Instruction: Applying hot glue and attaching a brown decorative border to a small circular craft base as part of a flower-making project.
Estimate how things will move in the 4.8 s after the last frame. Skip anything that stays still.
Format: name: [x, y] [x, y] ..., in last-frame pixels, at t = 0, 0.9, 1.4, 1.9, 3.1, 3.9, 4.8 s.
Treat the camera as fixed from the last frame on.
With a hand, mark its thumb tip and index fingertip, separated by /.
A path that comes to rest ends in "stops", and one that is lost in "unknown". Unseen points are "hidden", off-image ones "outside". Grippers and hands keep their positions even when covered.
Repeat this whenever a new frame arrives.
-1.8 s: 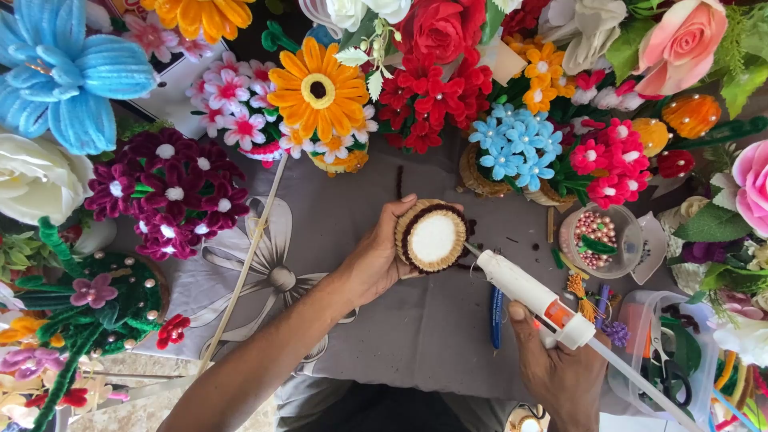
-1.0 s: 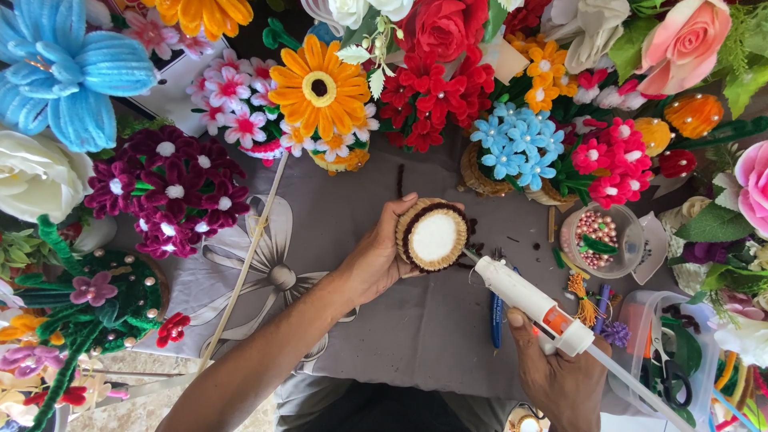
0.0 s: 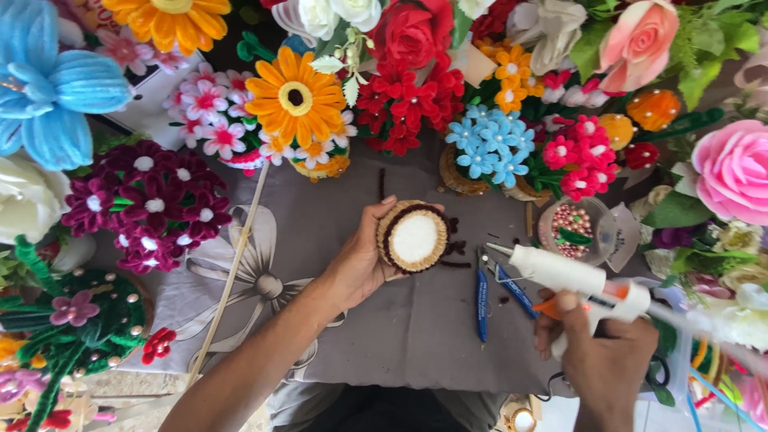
small round tan basket with white center: [413, 236] [413, 240] [412, 241] [412, 239] [372, 210] [390, 215] [408, 210]
white hot glue gun: [578, 283] [627, 255] [617, 240] [611, 238] stops
long dark brown pipe cleaner: [454, 264] [454, 264] [454, 264] [454, 264] [425, 289] [435, 302] [425, 256]
left hand: [391, 197]/[439, 210] [392, 200]/[440, 215] [393, 200]/[439, 215] [390, 200]/[440, 214] [339, 173]/[374, 184] [360, 182]/[401, 181] [379, 196]/[408, 179]
right hand: [565, 288]/[545, 306] [609, 260]/[585, 312] [601, 241]/[588, 298] [616, 241]/[608, 310] [436, 310]/[442, 303] [424, 299]/[432, 295] [415, 255]/[423, 249]

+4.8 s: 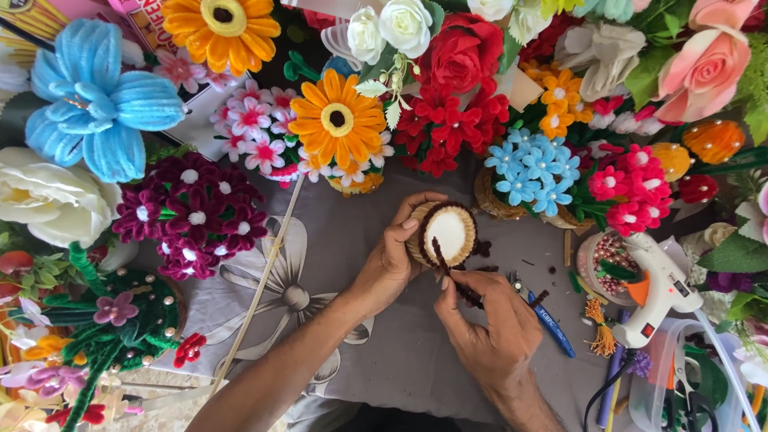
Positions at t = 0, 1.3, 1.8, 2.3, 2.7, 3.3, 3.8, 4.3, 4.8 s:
left hand: [413, 218]/[443, 202] [426, 233]/[445, 204] [431, 235]/[445, 205] [430, 235]/[444, 208] [425, 233]/[444, 208] [426, 239]/[444, 210] [422, 231]/[443, 210] [431, 235]/[449, 220] [435, 233]/[450, 220]
right hand: [447, 282]/[455, 276] [439, 282]/[444, 254] [437, 281]/[443, 255] [435, 283]/[441, 254] [435, 283]/[441, 254] [436, 284]/[445, 254] [454, 283]/[460, 265] [456, 277]/[454, 259] [454, 276]/[450, 259]

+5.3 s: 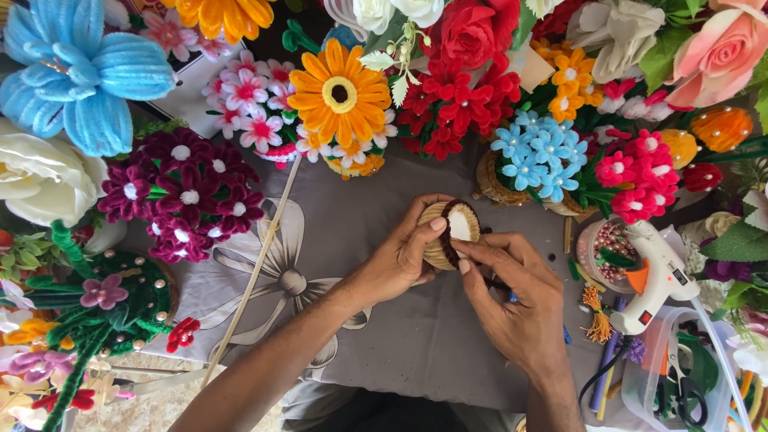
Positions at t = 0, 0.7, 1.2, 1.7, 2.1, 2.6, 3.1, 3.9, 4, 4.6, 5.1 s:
small round tan basket with white center: [450, 233] [452, 238] [452, 238] [452, 241] [452, 241] [450, 243] [449, 244] [442, 237] [442, 239] [442, 245] [442, 248]
left hand: [441, 216]/[457, 213] [441, 217]/[460, 217] [440, 214]/[461, 221] [440, 216]/[460, 219] [441, 221]/[460, 215] [442, 222]/[459, 218] [440, 222]/[460, 220] [429, 208]/[447, 223] [429, 209]/[447, 225] [431, 213]/[443, 238] [433, 214]/[440, 245]

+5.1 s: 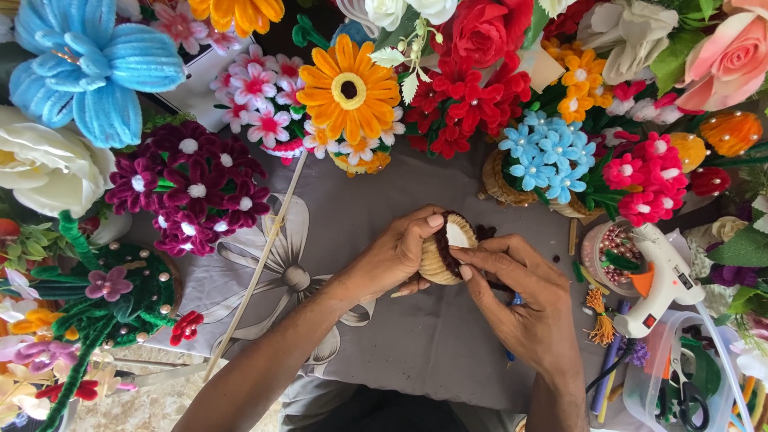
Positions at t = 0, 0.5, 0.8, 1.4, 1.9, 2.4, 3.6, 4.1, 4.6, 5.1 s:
left hand: [440, 213]/[446, 244] [439, 214]/[442, 246] [439, 215]/[441, 248] [437, 216]/[439, 248] [439, 216]/[450, 245] [432, 210]/[437, 257] [435, 205]/[446, 249] [439, 206]/[445, 255] [435, 204]/[460, 254] [441, 215]/[469, 270]
right hand: [466, 270]/[455, 247] [474, 269]/[457, 248] [470, 272]/[459, 252] [466, 274]/[456, 258] [470, 268]/[459, 244] [472, 275]/[468, 242] [476, 276]/[464, 259] [472, 280]/[460, 260] [476, 278]/[475, 253] [476, 274]/[476, 251]

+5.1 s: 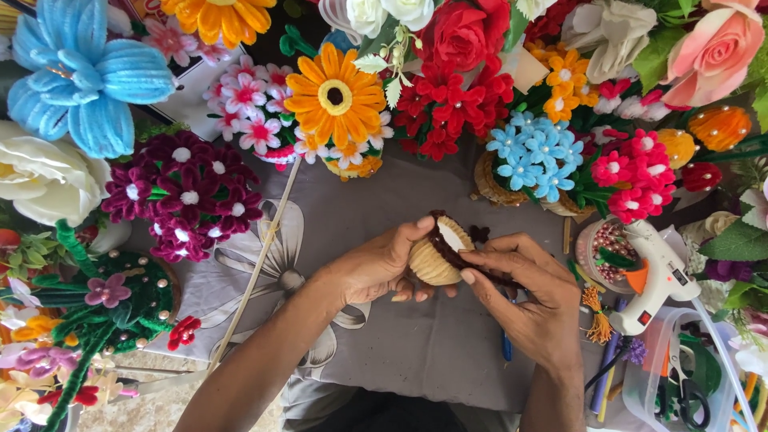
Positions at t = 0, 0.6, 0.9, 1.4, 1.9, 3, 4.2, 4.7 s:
left hand: [431, 216]/[461, 270] [436, 218]/[456, 253] [435, 216]/[454, 244] [438, 217]/[458, 247] [438, 215]/[455, 243] [440, 217]/[446, 254] [438, 218]/[447, 279] [440, 218]/[449, 270]

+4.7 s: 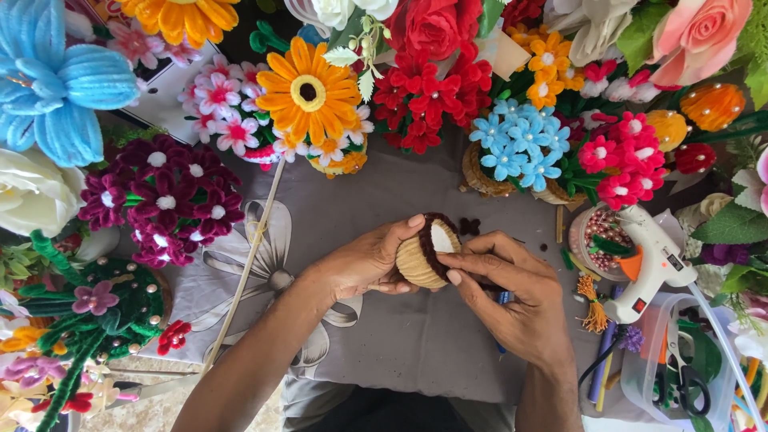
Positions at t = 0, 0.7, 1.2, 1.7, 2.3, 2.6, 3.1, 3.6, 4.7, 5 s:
small round tan basket with white center: [428, 252] [427, 244] [427, 248] [428, 250] [427, 243] [427, 271] [428, 279] [429, 280] [433, 272] [432, 269]
long dark brown pipe cleaner: [434, 262] [429, 274] [430, 269] [429, 267] [422, 269] [411, 290] [409, 293] [410, 293] [406, 281] [405, 281]
left hand: [425, 213]/[437, 265] [406, 212]/[433, 261] [414, 210]/[432, 262] [421, 210]/[429, 271] [412, 220]/[452, 229] [420, 252]/[421, 287] [435, 250]/[414, 287] [440, 245]/[422, 285] [432, 225]/[431, 266] [430, 221]/[433, 266]
right hand: [452, 272]/[443, 253] [449, 289]/[449, 260] [451, 282]/[441, 262] [449, 279]/[438, 260] [462, 279]/[462, 254] [446, 297]/[463, 222] [446, 290]/[449, 258] [448, 283]/[449, 265] [480, 263]/[463, 235] [468, 254]/[464, 233]

